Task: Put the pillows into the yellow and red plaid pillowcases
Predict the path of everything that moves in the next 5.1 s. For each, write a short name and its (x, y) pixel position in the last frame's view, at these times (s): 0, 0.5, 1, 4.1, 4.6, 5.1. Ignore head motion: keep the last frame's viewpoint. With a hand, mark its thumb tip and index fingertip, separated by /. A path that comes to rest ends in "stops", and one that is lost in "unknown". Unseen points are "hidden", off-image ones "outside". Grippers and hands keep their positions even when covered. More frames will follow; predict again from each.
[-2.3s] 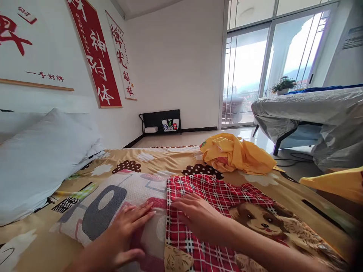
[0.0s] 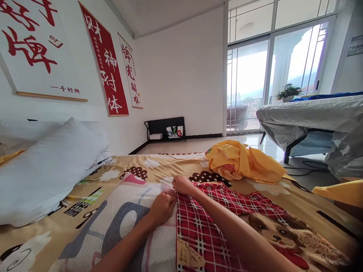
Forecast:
gray, pink and white patterned pillow: (130, 219) (127, 218) (133, 218) (147, 214) (153, 212) (141, 214)
red plaid pillowcase with puppy print: (235, 215) (234, 221) (231, 229) (214, 215) (226, 201) (225, 223)
left hand: (177, 200)/(177, 210) (167, 209)/(173, 202) (133, 246)/(151, 235) (172, 188)/(167, 197) (146, 231)/(155, 205) (132, 251)/(146, 235)
right hand: (170, 185)/(173, 183) (177, 193)/(179, 196) outside/(179, 269) (166, 176)/(169, 175) (180, 206)/(181, 210) (167, 265)/outside

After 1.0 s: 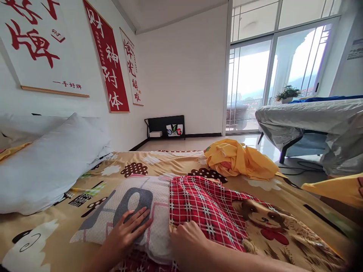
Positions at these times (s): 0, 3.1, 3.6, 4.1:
gray, pink and white patterned pillow: (136, 206) (149, 203) (154, 201) (143, 203)
red plaid pillowcase with puppy print: (224, 215) (210, 205) (221, 192) (219, 211)
left hand: (137, 230)/(152, 220) (172, 180)/(167, 188) (148, 217)/(156, 195) (136, 233)/(148, 220)
right hand: (177, 253)/(177, 248) (166, 170)/(169, 169) (179, 195)/(180, 200) (166, 246)/(168, 252)

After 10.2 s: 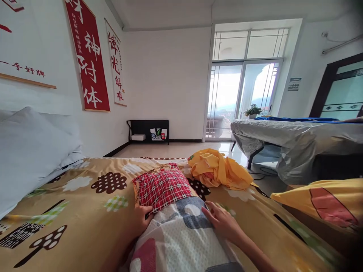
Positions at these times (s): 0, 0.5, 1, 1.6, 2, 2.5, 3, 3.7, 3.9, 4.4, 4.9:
gray, pink and white patterned pillow: (181, 238) (172, 237) (183, 250) (187, 244) (173, 235) (182, 220) (177, 242) (185, 213) (186, 205) (183, 214) (171, 236)
red plaid pillowcase with puppy print: (163, 187) (162, 183) (170, 186) (172, 187) (167, 186) (162, 183) (164, 188) (159, 187) (159, 186) (156, 191) (154, 189)
left hand: (152, 214)/(152, 219) (184, 188)/(186, 189) (194, 203)/(195, 204) (150, 204)/(154, 199) (144, 217)/(144, 224) (163, 200)/(165, 197) (185, 208)/(183, 216) (144, 227)/(146, 228) (148, 227)/(150, 229) (143, 236)/(141, 247) (132, 233)/(132, 223)
right hand: (199, 210)/(198, 204) (185, 230)/(178, 207) (189, 219)/(186, 207) outside (178, 232)/(166, 220) (178, 243)/(169, 233) (177, 220)/(175, 224) (169, 241)/(159, 232) (173, 226)/(166, 220) (160, 218)/(158, 217) (193, 257)/(181, 232)

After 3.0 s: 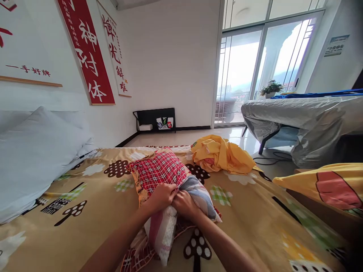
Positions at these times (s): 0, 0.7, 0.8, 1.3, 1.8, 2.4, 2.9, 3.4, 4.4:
gray, pink and white patterned pillow: (170, 215) (178, 193) (179, 186) (176, 194) (163, 210) (170, 208) (158, 212) (159, 214) (167, 197)
red plaid pillowcase with puppy print: (159, 172) (157, 172) (157, 171) (151, 174) (150, 174) (148, 175) (149, 174) (147, 174) (148, 177)
left hand: (177, 189)/(175, 195) (144, 203)/(147, 205) (145, 203)/(149, 205) (138, 209)/(138, 217) (131, 207)/(132, 200) (175, 174)/(173, 171) (175, 176)/(177, 176) (158, 185)/(162, 180) (127, 210)/(130, 211)
right hand: (171, 199)/(170, 202) (163, 214)/(155, 207) (166, 203)/(160, 198) (156, 197)/(155, 196) (183, 227)/(172, 208) (192, 207)/(186, 184) (165, 197)/(163, 195) (185, 205)/(177, 188) (146, 213)/(139, 204)

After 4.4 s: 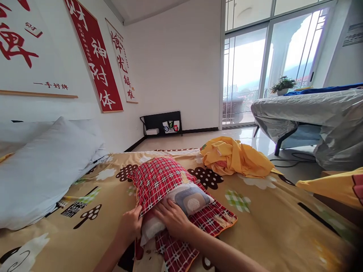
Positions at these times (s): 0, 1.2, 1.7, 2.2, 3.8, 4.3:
gray, pink and white patterned pillow: (181, 202) hidden (175, 206) (173, 206) (176, 200) (180, 191)
left hand: (141, 214)/(144, 216) (175, 187)/(178, 186) (186, 185)/(186, 186) (175, 192)/(179, 192) (150, 214)/(155, 206) (176, 178)/(180, 178)

